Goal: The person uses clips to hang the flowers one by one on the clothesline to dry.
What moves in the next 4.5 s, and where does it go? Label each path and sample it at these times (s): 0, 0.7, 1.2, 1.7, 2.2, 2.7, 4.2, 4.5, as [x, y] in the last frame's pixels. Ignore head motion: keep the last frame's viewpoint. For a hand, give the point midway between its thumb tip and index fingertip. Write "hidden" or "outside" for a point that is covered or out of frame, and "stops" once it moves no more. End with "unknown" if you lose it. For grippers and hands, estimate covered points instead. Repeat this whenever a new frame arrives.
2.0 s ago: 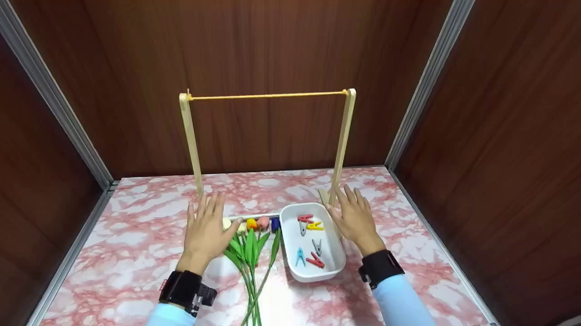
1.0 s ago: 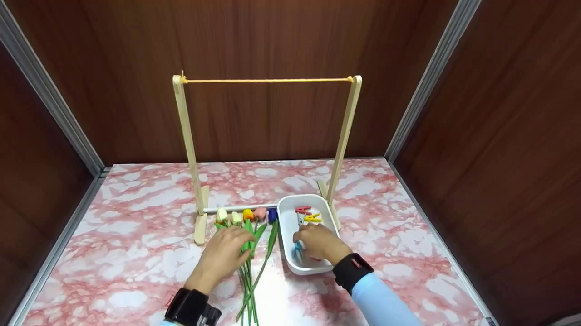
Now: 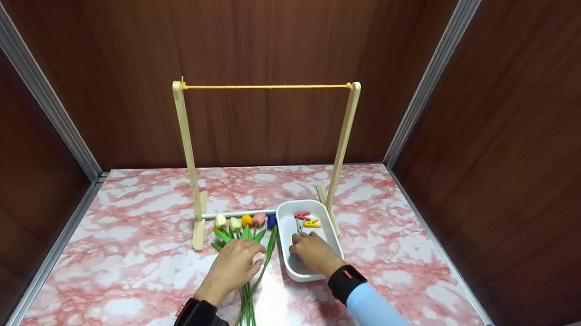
blue clothespin: hidden [295, 215] [276, 211] [268, 210] [266, 210] [265, 212] [244, 210] [241, 212]
left hand: [269, 253] [265, 218] [273, 205] [274, 207] [273, 205] [270, 202] [245, 195] [243, 197]
right hand: [301, 251] [295, 215] [281, 210] [275, 216] [274, 214] [273, 214] [266, 264] [264, 273]

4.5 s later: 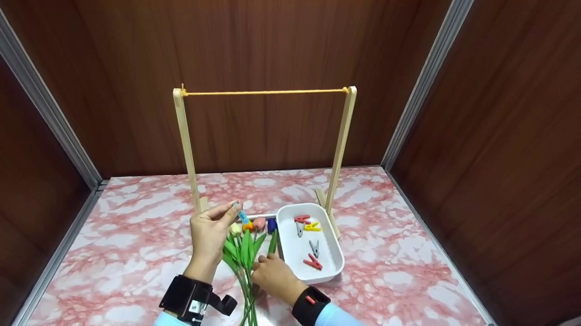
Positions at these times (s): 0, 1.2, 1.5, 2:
blue clothespin: [241, 216] [231, 153] [193, 86] [173, 71]
blue tulip: [271, 252] [261, 186] [245, 158] [221, 143]
left hand: [243, 200] [233, 137] [190, 67] [169, 50]
right hand: [265, 278] [266, 179] [245, 143] [223, 130]

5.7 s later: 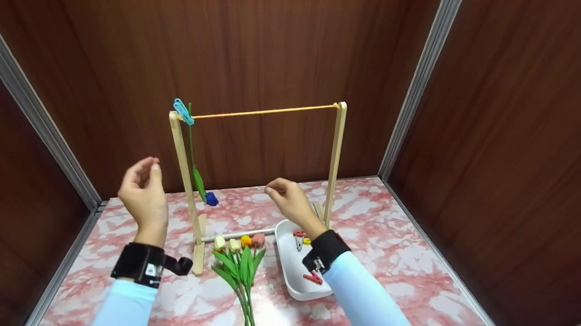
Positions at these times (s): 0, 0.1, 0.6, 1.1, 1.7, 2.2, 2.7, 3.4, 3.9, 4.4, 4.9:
red clothespin: [313, 278] [313, 278] [313, 278] [313, 278] [313, 278] [313, 278] [308, 280] [285, 242] [273, 239] [270, 233] [269, 233]
left hand: [159, 158] [167, 164] [224, 186] [262, 220] [272, 238] [274, 247] [274, 250] [276, 239] stops
right hand: [270, 187] [277, 190] [299, 211] [306, 231] [314, 255] [316, 276] [315, 276] [289, 238] [277, 235] [272, 230] [272, 232]

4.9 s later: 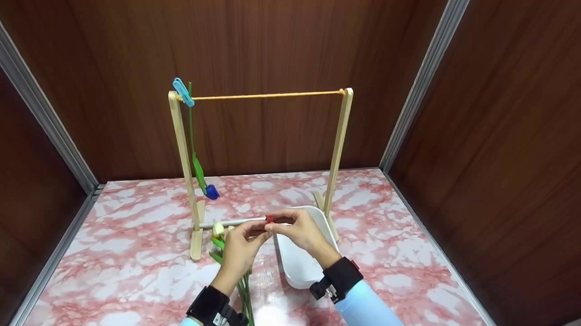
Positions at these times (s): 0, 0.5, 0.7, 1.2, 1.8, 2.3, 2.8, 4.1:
red clothespin: [270, 220] [278, 228] [279, 230] [281, 233] [281, 237] [282, 232] [284, 224] [252, 110]
white tulip: [219, 230] [219, 230] [219, 230] [219, 230] [239, 256] [249, 250] [248, 230] [226, 135]
left hand: [275, 224] [265, 230] [258, 237] [244, 263] [247, 270] [247, 253] [250, 222] [238, 137]
right hand: [271, 219] [282, 216] [284, 219] [284, 223] [284, 226] [285, 222] [287, 214] [257, 97]

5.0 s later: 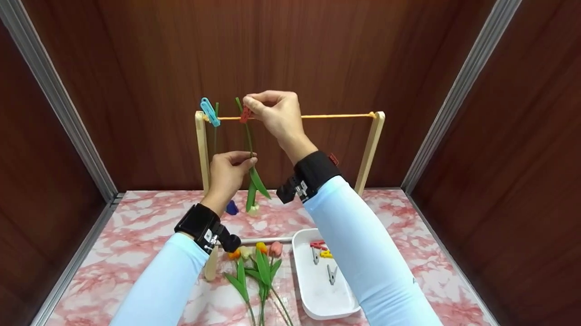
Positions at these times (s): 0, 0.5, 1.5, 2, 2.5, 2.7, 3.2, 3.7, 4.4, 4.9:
left hand: [260, 155] [259, 156] [257, 157] [258, 158] [255, 157] [253, 156] [246, 154] [252, 167] [268, 227] [281, 257]
right hand: [249, 98] [250, 98] [249, 104] [248, 105] [248, 108] [250, 106] [281, 114] [318, 151] [332, 216] [333, 253]

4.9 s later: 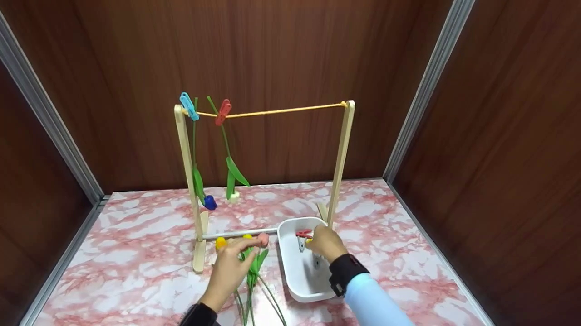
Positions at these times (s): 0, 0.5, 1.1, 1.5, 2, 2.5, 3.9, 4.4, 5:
gray clothespin: [317, 261] [316, 262] [316, 264] [301, 238] [282, 226] [272, 234] [278, 232] [280, 235] [282, 234]
left hand: [265, 243] [273, 259] [272, 268] [270, 251] [275, 233] [278, 236] [266, 240] [268, 274] [267, 276]

